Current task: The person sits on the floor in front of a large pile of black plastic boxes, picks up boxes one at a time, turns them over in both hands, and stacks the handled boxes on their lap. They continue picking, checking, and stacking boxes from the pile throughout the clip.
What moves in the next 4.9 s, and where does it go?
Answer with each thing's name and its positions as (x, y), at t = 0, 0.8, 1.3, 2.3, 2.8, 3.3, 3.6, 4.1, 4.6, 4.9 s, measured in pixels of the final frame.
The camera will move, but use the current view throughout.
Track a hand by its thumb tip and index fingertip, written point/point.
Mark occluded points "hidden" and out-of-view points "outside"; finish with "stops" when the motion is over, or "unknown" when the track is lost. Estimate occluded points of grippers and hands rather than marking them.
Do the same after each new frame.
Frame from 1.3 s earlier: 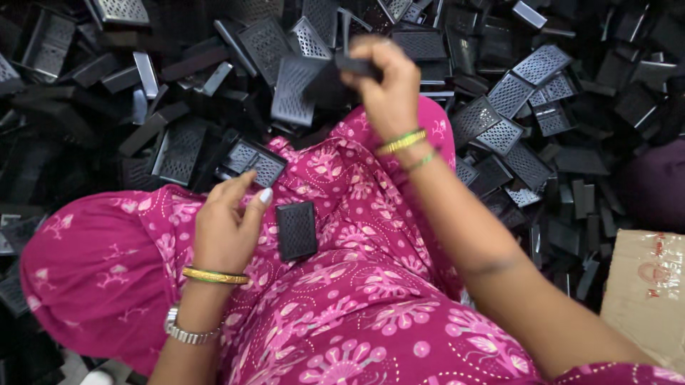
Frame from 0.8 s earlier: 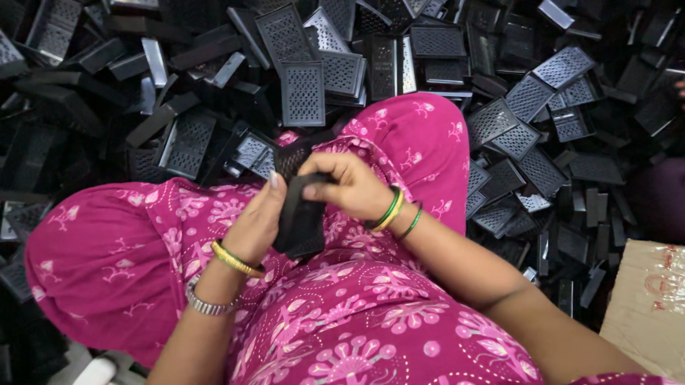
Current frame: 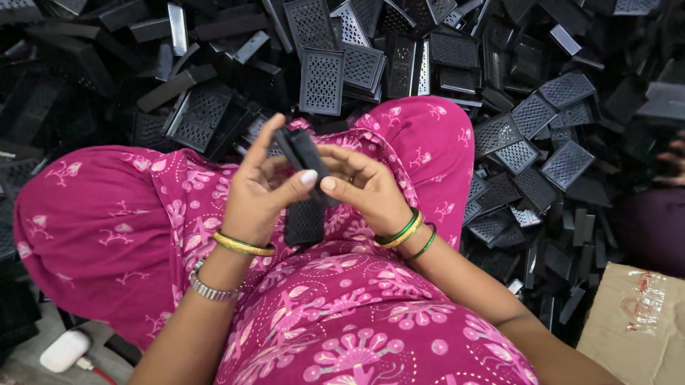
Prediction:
black plastic box: (305, 163) (303, 221) (300, 221) (300, 231) stops
black perforated plastic box: (321, 81) (321, 81) (321, 81) (305, 72) (288, 147) (287, 164) (316, 175) (322, 206) (341, 193) (341, 193)
black perforated box half: hidden hidden hidden hidden (322, 63) (322, 63) (322, 63) (322, 63) (320, 66) (243, 153)
left hand: (305, 175)/(278, 117) (293, 216)/(296, 193) (278, 192)/(263, 172) (268, 157)/(266, 140) (279, 175)/(252, 122) (286, 175)/(261, 131) (277, 179)/(270, 145) (300, 207)/(295, 177) (268, 180)/(265, 159) (211, 149)/(251, 137)
right hand: (330, 184)/(320, 149) (323, 211)/(313, 197) (275, 162)/(281, 148) (304, 116)/(316, 54) (297, 182)/(292, 124) (300, 201)/(290, 154) (312, 201)/(295, 161) (314, 198)/(301, 183) (327, 76)/(323, 71) (279, 175)/(284, 169)

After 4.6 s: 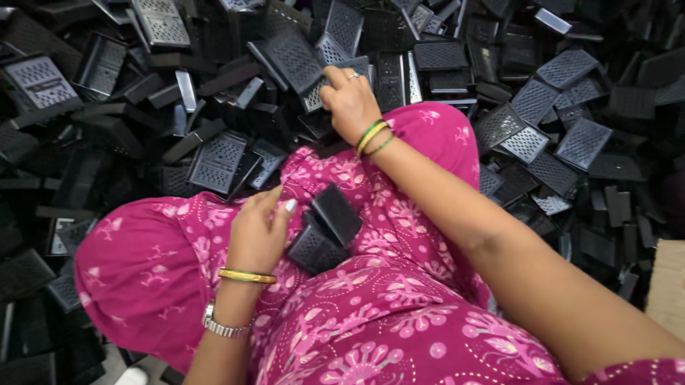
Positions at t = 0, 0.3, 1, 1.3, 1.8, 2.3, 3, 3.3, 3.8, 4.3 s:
black perforated box half: (316, 96) (255, 187) (270, 203) (277, 208) (277, 194) (292, 209) hidden hidden hidden hidden
black perforated plastic box: (293, 59) (293, 59) (260, 179) (284, 190) (321, 186) (306, 204) (341, 236) stops
black perforated plastic box: (354, 71) (354, 71) (354, 71) (354, 71) (354, 71) (354, 71) (323, 88) (321, 68) (269, 202) (291, 226)
black perforated box half: hidden hidden hidden hidden hidden hidden hidden (328, 126) (329, 129) (300, 206)
left hand: (286, 207)/(281, 188) (231, 187)/(265, 171) (253, 199)/(253, 181) (257, 194)/(272, 181) (277, 205)/(248, 154) (296, 207)/(268, 164) (314, 246)/(299, 245) (294, 211)/(290, 197) (225, 195)/(253, 172) (230, 200)/(276, 179)
right hand: (326, 102)/(322, 99) (294, 201)/(296, 195) (293, 193)/(284, 170) (298, 241)/(270, 202) (317, 210)/(305, 167) (311, 240)/(297, 185) (328, 127)/(319, 109) (326, 108)/(329, 74) (335, 145)/(338, 127) (312, 174)/(310, 175)

